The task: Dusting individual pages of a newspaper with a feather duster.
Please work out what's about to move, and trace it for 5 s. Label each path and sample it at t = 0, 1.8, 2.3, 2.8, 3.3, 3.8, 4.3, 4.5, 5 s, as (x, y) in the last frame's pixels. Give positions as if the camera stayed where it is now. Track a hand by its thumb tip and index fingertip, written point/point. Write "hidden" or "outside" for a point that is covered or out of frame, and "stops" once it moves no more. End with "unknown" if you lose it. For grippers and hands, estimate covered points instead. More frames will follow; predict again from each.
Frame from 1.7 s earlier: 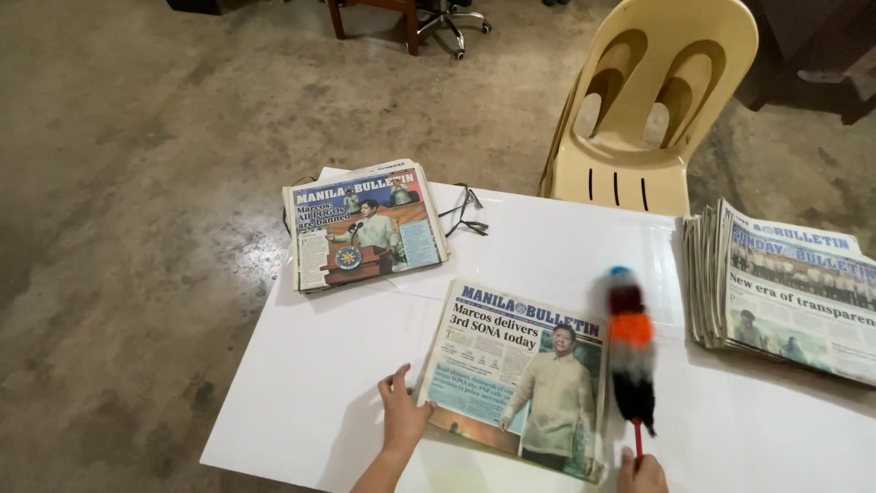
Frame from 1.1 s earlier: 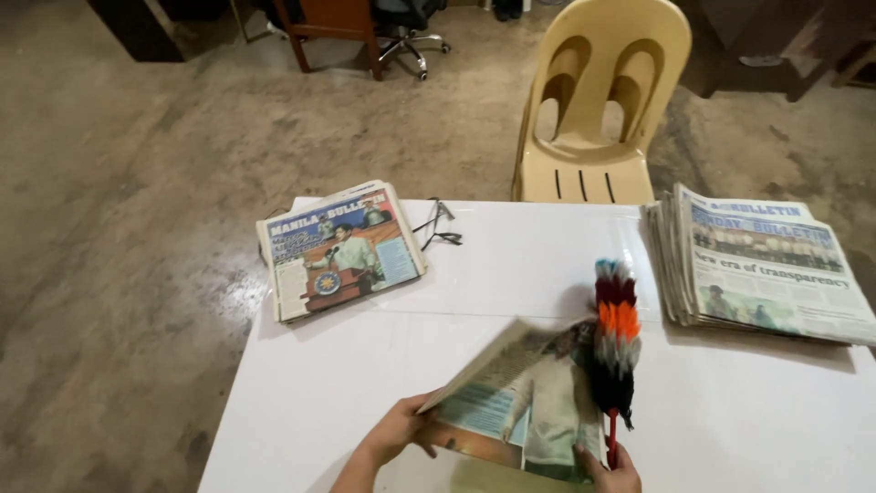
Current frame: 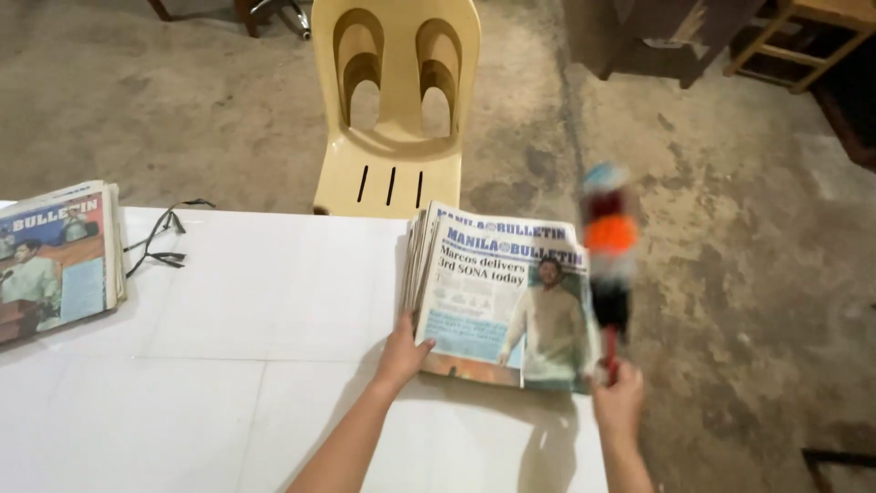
multicolored feather duster: (609, 256) hidden (562, 316) (651, 317) (485, 387) (526, 361) (649, 330) (628, 335) (756, 292)
Manila Bulletin newspaper with '3rd SONA' headline: (506, 304) (836, 321) stops
Manila Bulletin newspaper with 'All POGOs are banned' headline: (34, 267) (34, 267) (394, 242) (444, 286) (532, 374) (530, 375) (530, 375) (531, 376) (580, 336)
left hand: (428, 341)/(411, 306) (371, 303)/(379, 293) (360, 300)/(363, 301) (439, 354)/(442, 358) (481, 449)/(474, 423) (475, 423)/(443, 393) (449, 403)/(443, 398) (448, 395)/(453, 385) (484, 355)/(482, 346)

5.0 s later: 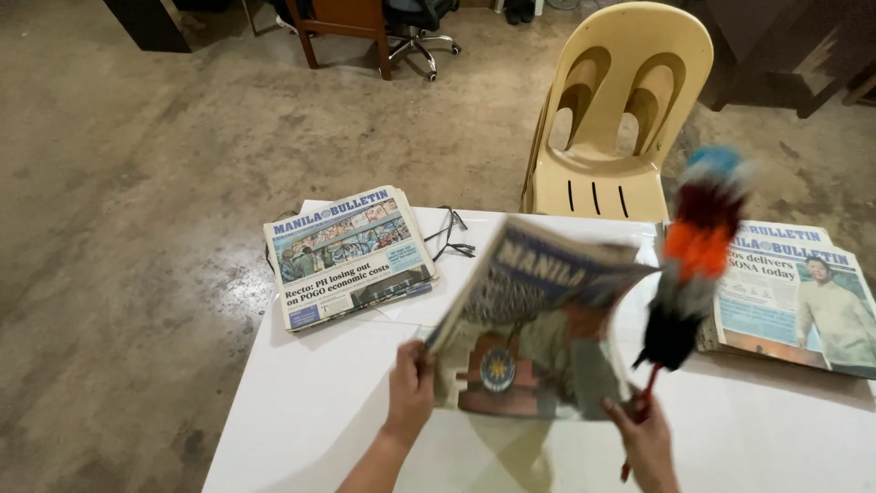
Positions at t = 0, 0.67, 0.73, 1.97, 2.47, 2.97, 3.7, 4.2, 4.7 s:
multicolored feather duster: (690, 271) (569, 279) (542, 308) hidden hidden (535, 352) (609, 284) (627, 314) (644, 344)
left hand: (432, 355)/(429, 346) (461, 343)/(457, 311) (454, 356)/(467, 324) (489, 369)/(458, 330) (469, 345)/(460, 318) (476, 342)/(459, 315) (471, 387)/(489, 340) (478, 448)/(462, 378) (476, 444)/(460, 389)
right hand: (608, 403)/(626, 393) (575, 387)/(578, 397) (565, 400)/(568, 400) unknown

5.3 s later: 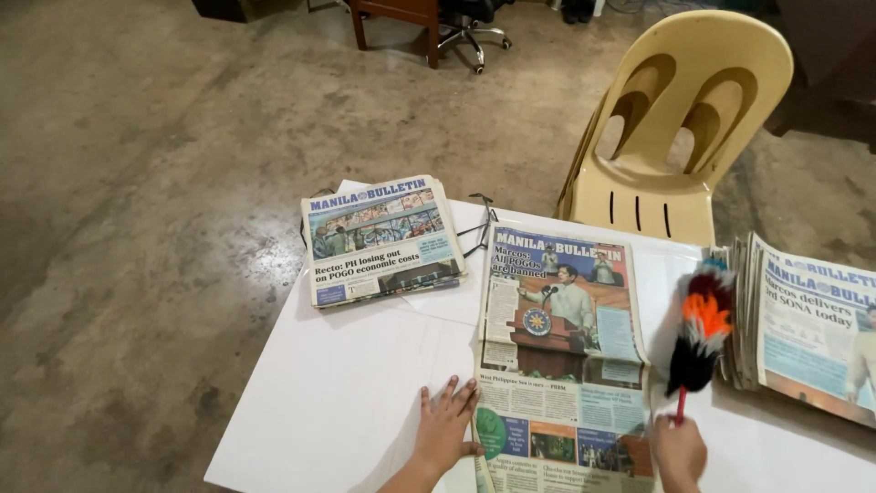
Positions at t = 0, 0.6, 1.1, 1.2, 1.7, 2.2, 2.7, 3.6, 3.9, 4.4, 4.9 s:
multicolored feather duster: (702, 329) (643, 351) (511, 281) (555, 285) (593, 328) (558, 334) (559, 327) (655, 325) (465, 343) (468, 319) (625, 311)
Manila Bulletin newspaper with 'All POGOs are banned' headline: (563, 353) (563, 353) (561, 367) (541, 366) (476, 341) (482, 337) stops
left hand: (489, 449)/(477, 387) (493, 450)/(483, 390) (504, 380)/(501, 361) (452, 355)/(460, 355) (329, 383)/(315, 351) (466, 430)/(453, 384) (454, 428)/(433, 376) (410, 404)/(393, 369) (459, 425)/(449, 383) (462, 428)/(451, 384) (471, 436)/(451, 381)
right hand: (660, 416)/(666, 423) (614, 469)/(651, 427) (512, 421)/(502, 391) (538, 411)/(520, 382) (610, 431)/(610, 440) (594, 437)/(601, 437) (596, 429)/(600, 422) (647, 433)/(653, 414) (543, 442)/(530, 408) (552, 418)/(531, 390) (630, 449)/(629, 438)

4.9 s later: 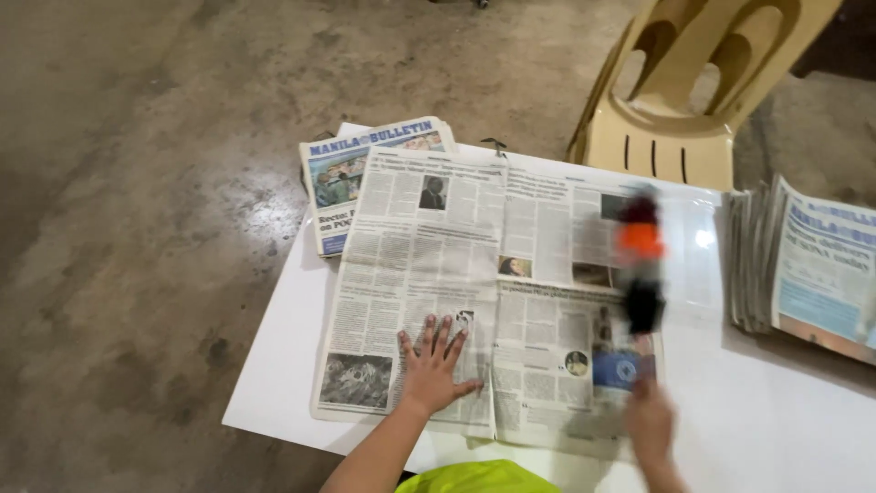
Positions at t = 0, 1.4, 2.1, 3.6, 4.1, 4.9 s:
multicolored feather duster: (641, 260) (476, 254) (695, 289) (687, 308) (514, 334) (666, 303)
left hand: (482, 381)/(463, 328) (522, 326)/(527, 310) (358, 337)/(341, 328) (355, 339)/(340, 329) (353, 340)/(337, 332) (358, 343)/(346, 338)
right hand: (637, 393)/(636, 383) (522, 400)/(530, 357) (619, 373)/(625, 386) (685, 433)/(692, 398) (580, 441)/(578, 407) (642, 417)/(662, 428)

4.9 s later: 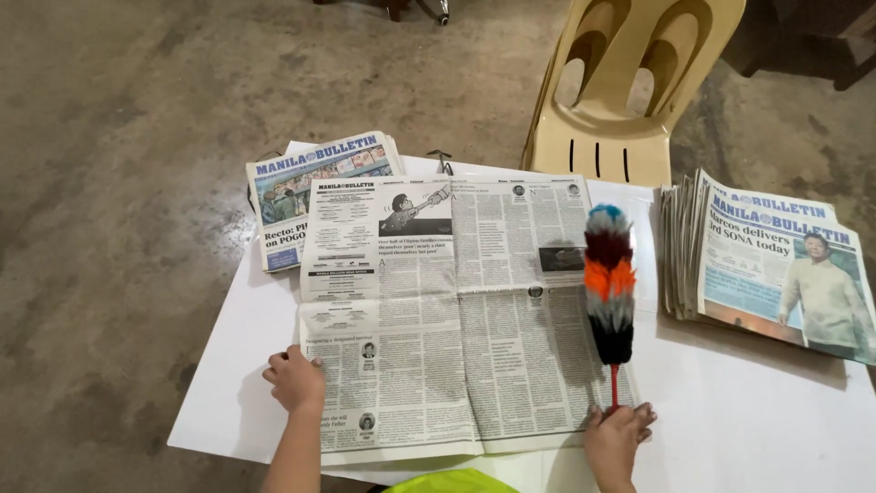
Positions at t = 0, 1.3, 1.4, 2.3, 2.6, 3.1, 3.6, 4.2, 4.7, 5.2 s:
multicolored feather duster: (609, 297) (564, 198) (464, 208) (442, 261) (574, 255) (567, 300) (526, 329) (596, 308) (550, 278) (390, 279)
Manila Bulletin newspaper with 'All POGOs are banned' headline: (457, 297) (467, 293) (473, 288) (451, 300) (451, 300) (451, 300) (451, 300) (451, 300) (446, 301) (452, 307)
left hand: (312, 359)/(301, 355) (434, 292)/(438, 260) (438, 306)/(418, 259) (311, 353)/(307, 354) (311, 354)/(308, 354) (306, 354)/(300, 352) (303, 355)/(296, 354) (307, 350)/(300, 348) (303, 355)/(298, 308) (394, 332)/(382, 315)
right hand: (594, 409)/(614, 419) (483, 386)/(488, 347) (431, 394)/(431, 348) (508, 364)/(496, 350) (585, 366)/(579, 379) (607, 410)/(606, 388) (580, 440)/(572, 411) (578, 418)/(619, 430) (552, 412)/(562, 396) (429, 423)/(442, 381)

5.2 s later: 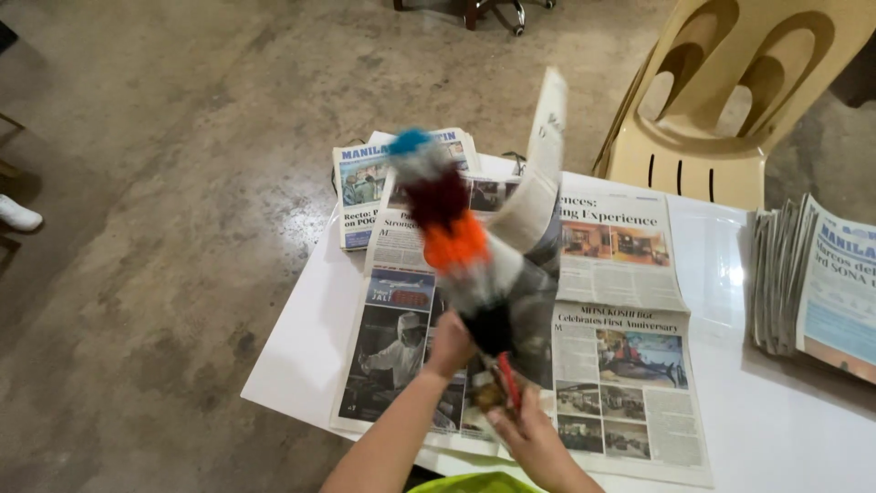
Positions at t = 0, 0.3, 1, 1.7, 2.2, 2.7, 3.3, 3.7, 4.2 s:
multicolored feather duster: (465, 266) (625, 263) (661, 268) (668, 316) (722, 296) (617, 263) (578, 237) (423, 314) (634, 254)
left hand: (459, 321)/(447, 303) (391, 338)/(381, 324) (358, 343)/(365, 349) (363, 338)/(363, 346) (378, 338)/(377, 349) (448, 310)/(437, 289) (394, 318)/(387, 318) (374, 332)/(369, 338) (365, 331)/(362, 340)
right hand: (492, 414)/(506, 375) (604, 394)/(605, 381) (660, 385)/(667, 363) (682, 449)/(689, 452) (644, 417)/(681, 430) (594, 401)/(598, 370) (586, 374)/(574, 368) (530, 392)/(511, 373) (646, 370)/(644, 386)

